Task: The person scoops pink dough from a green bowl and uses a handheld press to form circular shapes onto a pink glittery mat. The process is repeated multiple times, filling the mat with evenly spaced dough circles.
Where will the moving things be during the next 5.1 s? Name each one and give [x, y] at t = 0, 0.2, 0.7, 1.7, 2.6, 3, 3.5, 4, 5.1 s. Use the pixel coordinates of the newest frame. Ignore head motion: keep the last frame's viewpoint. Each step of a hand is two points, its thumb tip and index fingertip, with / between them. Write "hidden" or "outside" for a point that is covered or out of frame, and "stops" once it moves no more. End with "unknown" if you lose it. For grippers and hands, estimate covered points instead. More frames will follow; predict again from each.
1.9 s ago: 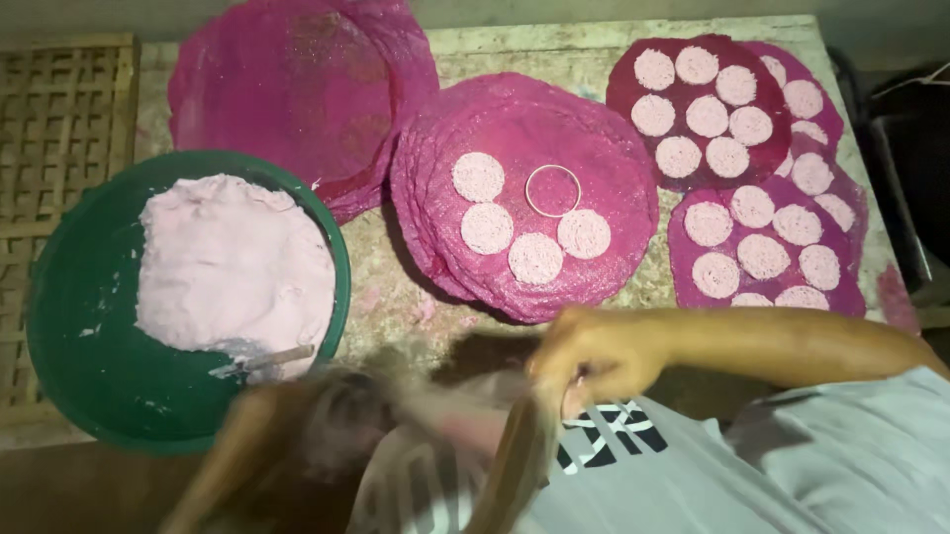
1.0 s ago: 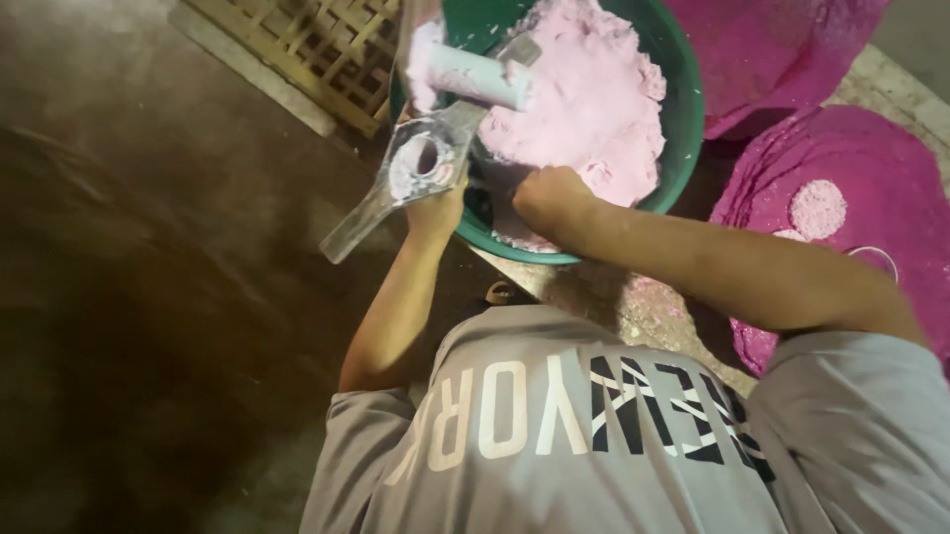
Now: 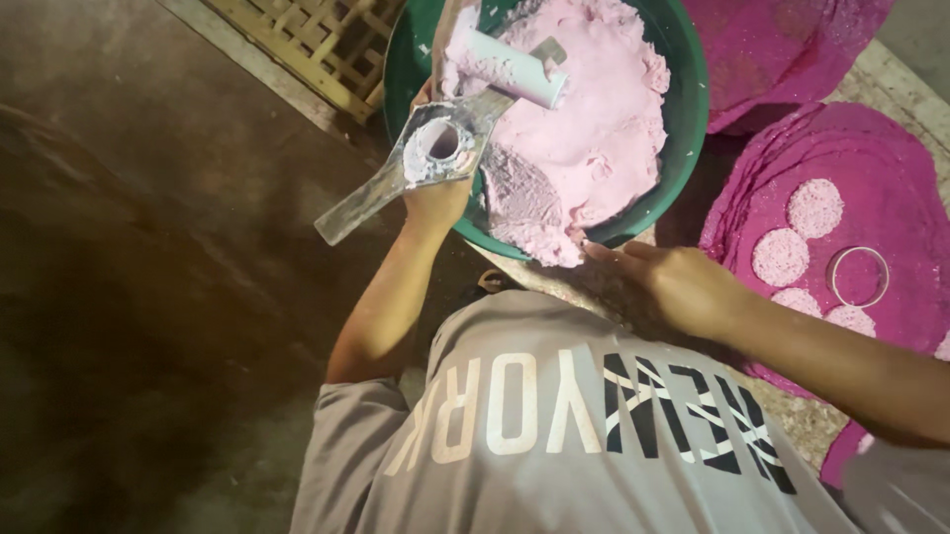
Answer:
wooden press handle with brass barrel: [439, 144] [462, 153] [555, 228] [509, 152] [527, 156] [408, 121] [704, 311] [864, 419] outside
wooden plunger handle with white piston: [472, 53] [501, 66] [638, 177] [565, 50] [560, 19] [412, 13] [898, 282] outside outside
long narrow spatula: [586, 242] [652, 236] hidden hidden [585, 146] [566, 173] [546, 204] [527, 230] [527, 230]
left hand: [474, 140]/[461, 121] [502, 141]/[490, 103] [578, 206]/[585, 168] [534, 143]/[510, 68] [512, 130]/[488, 41] [446, 125]/[403, 83] [679, 322]/[712, 303] [883, 446]/[885, 420] [804, 326]/[837, 304]
right hand: [638, 283]/[588, 239] [684, 262]/[652, 234] [660, 252]/[642, 229] [607, 229]/[601, 181] [630, 180]/[603, 150] [664, 184]/[641, 154] outside [936, 480]/outside outside

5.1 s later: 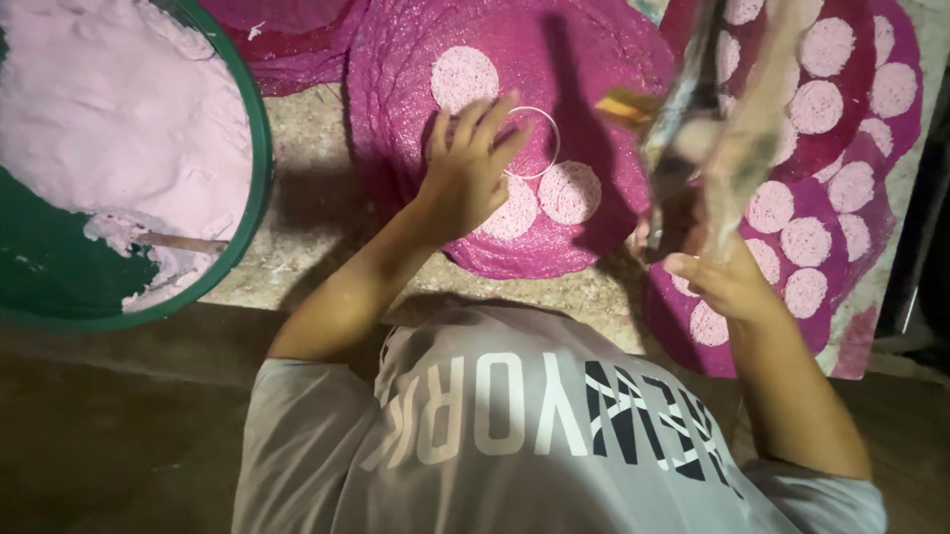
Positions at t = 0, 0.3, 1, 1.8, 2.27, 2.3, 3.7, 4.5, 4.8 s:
wooden press handle with brass barrel: [668, 148] [553, 241] [536, 167] [543, 153] [546, 130] [541, 130] [880, 239] [815, 236] [807, 232]
wooden plunger handle with white piston: [735, 156] [612, 222] [573, 141] [579, 126] [583, 104] [578, 105] [902, 277] [845, 272] [836, 269]
thin white ring mold: [524, 142] [524, 142] [524, 142] [524, 142] [524, 142] [524, 142] [524, 142] [504, 157] [508, 151]
left hand: [505, 172]/[518, 131] [436, 74]/[540, 51] [440, 39]/[451, 60] [449, 20]/[468, 38] outside/[475, 13] outside/[472, 12] outside [516, 196]/[503, 97] [517, 193]/[501, 96]
right hand: [672, 258]/[663, 200] [650, 240]/[607, 276] [616, 157]/[626, 222] [618, 141]/[632, 202] [612, 125]/[628, 182] [609, 126]/[623, 183] [864, 324]/[832, 251] [811, 323]/[780, 262] [806, 320]/[766, 263]

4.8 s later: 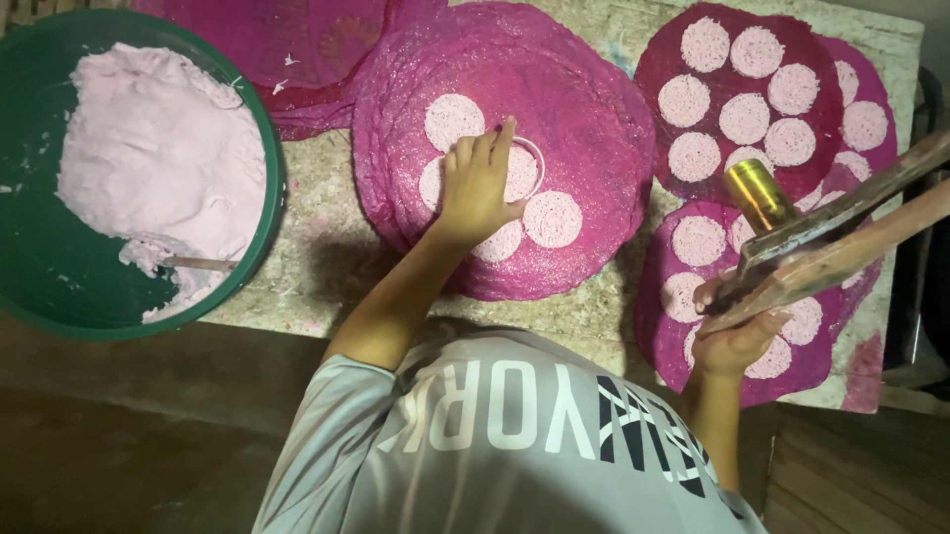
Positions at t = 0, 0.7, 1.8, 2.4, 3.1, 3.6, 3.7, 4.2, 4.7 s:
wooden press handle with brass barrel: [787, 237] [647, 231] [145, 398] [77, 381] outside outside outside outside outside
wooden plunger handle with white piston: [816, 270] [673, 280] [174, 291] [75, 279] outside outside outside outside outside
long narrow spatula: [196, 263] [196, 263] [196, 263] [196, 263] [196, 263] [196, 263] [178, 258] [52, 225] [50, 234]
thin white ring mold: [512, 169] [561, 153] stops
left hand: [520, 208]/[505, 121] [613, 280]/[642, 208] [142, 334]/[210, 345] [43, 379]/[131, 330] [72, 324]/[67, 316] [52, 307]/[57, 303] [39, 301]/[39, 299] outside [11, 333]/outside
right hand: [792, 318]/[753, 269] [663, 314]/[699, 282] [162, 284]/[100, 285] [259, 224]/[261, 223] [294, 60]/[291, 61] [159, 183]/[128, 186] [149, 270]/[116, 247] [46, 236]/[53, 216] [50, 342]/[2, 329]

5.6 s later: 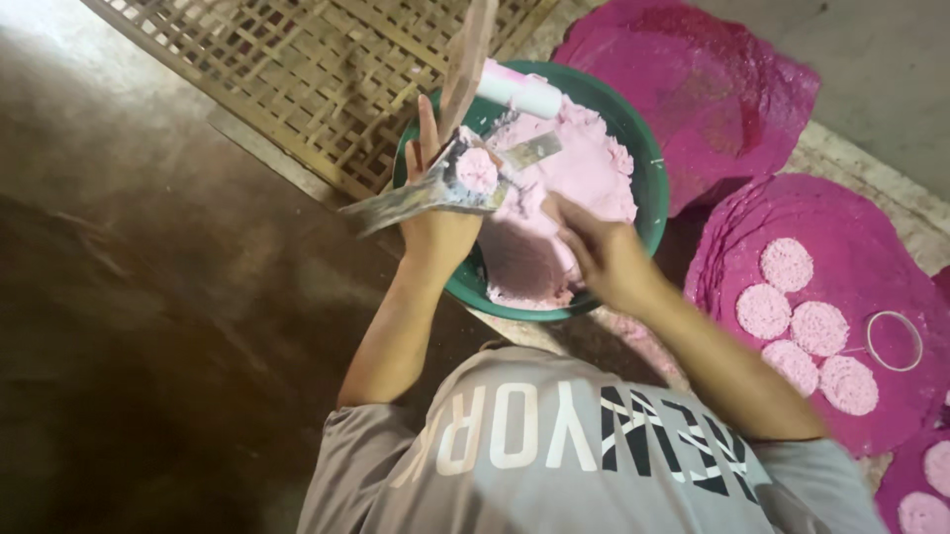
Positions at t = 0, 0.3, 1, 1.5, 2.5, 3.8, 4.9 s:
wooden press handle with brass barrel: [469, 174] [408, 138] [685, 342] [761, 358] outside outside [786, 340]
wooden plunger handle with white piston: [482, 77] [425, 61] [817, 421] [836, 391] outside outside [840, 329]
long narrow spatula: [542, 208] [544, 247] [513, 196] stops
thin white ring mold: [894, 341] [894, 341] [894, 341] [894, 341] [894, 341] [719, 306] [736, 333]
left hand: [488, 179]/[459, 133] [444, 156]/[432, 138] [687, 395]/[718, 360] [730, 370]/[754, 316] [653, 219]/[650, 191] [686, 309]/[695, 312] [742, 220]/[761, 231]
right hand: [560, 236]/[550, 193] [570, 271]/[541, 236] [805, 436]/[815, 406] [832, 489]/[766, 417] [949, 496]/outside [923, 477]/[938, 434] [888, 366]/[842, 410]

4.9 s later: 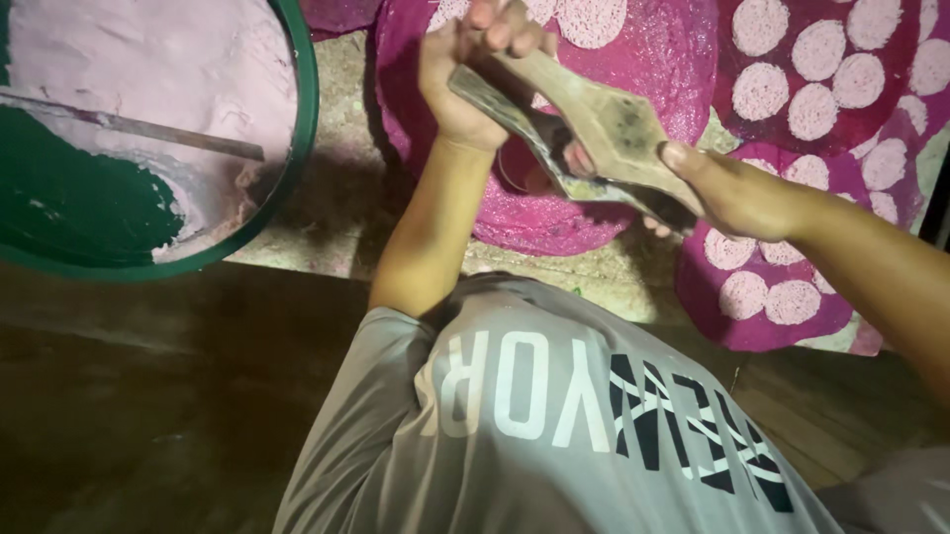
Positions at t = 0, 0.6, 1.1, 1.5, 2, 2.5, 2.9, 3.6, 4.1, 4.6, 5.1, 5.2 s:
wooden press handle with brass barrel: [564, 171] [556, 148] [518, 155] [536, 138] [551, 133] [672, 94] [722, 138] [753, 179] [626, 138] [592, 128] [588, 99] [585, 111]
wooden plunger handle with white piston: [616, 131] [599, 118] [561, 125] [576, 111] [601, 118] [720, 123] [768, 162] [803, 205] [666, 103] [627, 95] [629, 72] [620, 85]
thin white ring mold: [531, 160] [531, 160] [531, 160] [531, 160] [531, 160] [524, 159] [519, 162] [574, 114] stops
left hand: [444, 24]/[476, 34] [436, 14]/[471, 30] [424, 6]/[445, 28] outside/[466, 18] [465, 48]/[503, 81] [522, 198]/[498, 111] [533, 203]/[498, 109] [564, 145]/[544, 115] outside outside/[526, 12] outside outside
right hand: [676, 148]/[649, 199] [644, 139]/[651, 191] [608, 150]/[609, 202] [626, 133]/[625, 188] [642, 146]/[612, 140] [732, 178]/[672, 154] [761, 220]/[703, 178] [781, 257]/[736, 219] [705, 133]/[683, 188] [675, 110]/[681, 176] [674, 96]/[668, 126] [668, 104]/[664, 136]

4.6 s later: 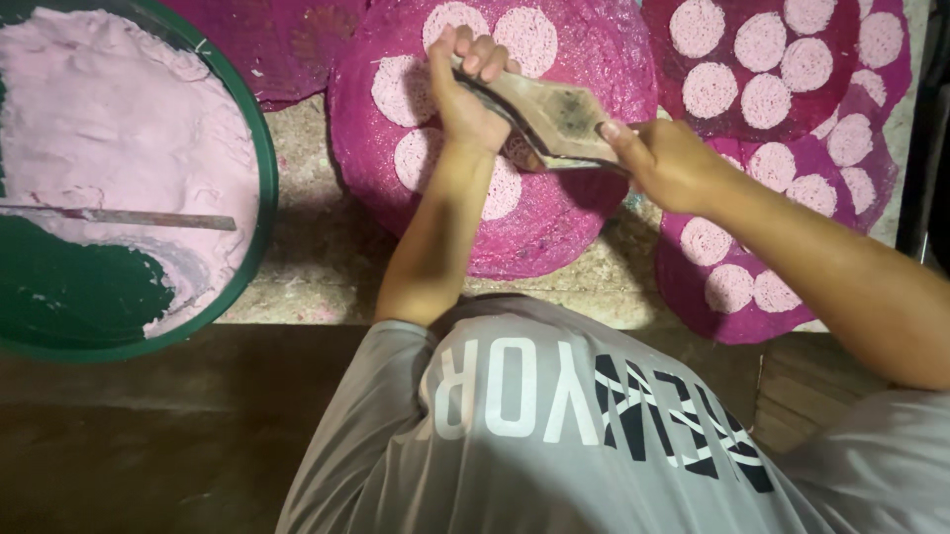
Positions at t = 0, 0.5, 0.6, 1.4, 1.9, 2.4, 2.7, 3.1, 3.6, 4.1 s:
wooden press handle with brass barrel: [537, 150] [529, 124] [529, 135] [468, 367] [256, 465] outside outside outside outside outside
wooden plunger handle with white piston: [564, 116] [563, 95] [557, 108] [572, 454] [480, 533] outside outside outside outside outside
long narrow spatula: [116, 215] [116, 215] [116, 215] [116, 215] [116, 215] [116, 215] [116, 215] [80, 259] [39, 253] outside
left hand: [445, 29]/[460, 55] outside/[462, 25] [441, 3]/[460, 35] [526, 396]/[561, 352] [259, 520]/[277, 471] [51, 460]/[79, 392] [65, 361]/[73, 319] outside outside outside
right hand: [608, 124]/[632, 183] [606, 111]/[612, 138] [603, 119]/[610, 148] [614, 392]/[631, 302] [511, 526]/[537, 454] outside [78, 378]/[21, 356] [34, 318]/[19, 315] outside [24, 213]/outside

